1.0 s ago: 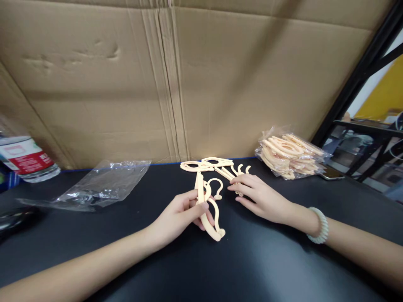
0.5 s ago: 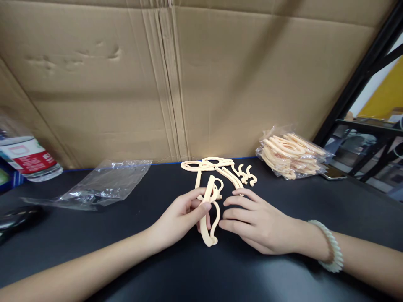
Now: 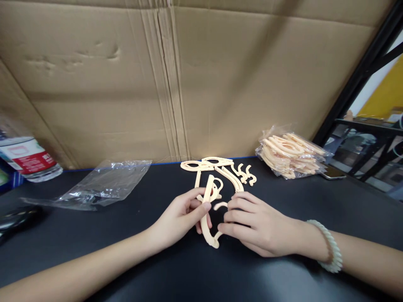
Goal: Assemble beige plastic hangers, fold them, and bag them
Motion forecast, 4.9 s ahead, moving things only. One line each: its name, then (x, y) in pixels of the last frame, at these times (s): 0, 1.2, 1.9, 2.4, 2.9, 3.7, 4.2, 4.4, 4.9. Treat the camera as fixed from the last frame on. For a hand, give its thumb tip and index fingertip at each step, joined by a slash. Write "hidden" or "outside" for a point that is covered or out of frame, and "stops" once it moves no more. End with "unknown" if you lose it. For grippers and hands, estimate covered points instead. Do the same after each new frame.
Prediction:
beige hanger arm with hinged curved end: (206, 221) (219, 211) (223, 227) (186, 229) (187, 224) (203, 217) (210, 218) (215, 226) (219, 230)
small beige plastic hook clip: (215, 193) (231, 210) (235, 224) (248, 187) (244, 178) stops
left hand: (215, 203)/(217, 197) (206, 215)/(216, 210) (208, 226)/(208, 232) (207, 197)/(206, 212) (203, 188)/(199, 198) (203, 192)/(191, 193) (209, 211)/(211, 198) (220, 233)/(226, 224) (216, 233)/(210, 239)
right hand: (235, 230)/(220, 231) (226, 211)/(230, 222) (224, 229)/(237, 241) (250, 189)/(244, 192) (257, 181)/(239, 179) (230, 233)/(219, 222) (231, 228)/(232, 223) (233, 230)/(231, 224) (231, 237)/(229, 229)

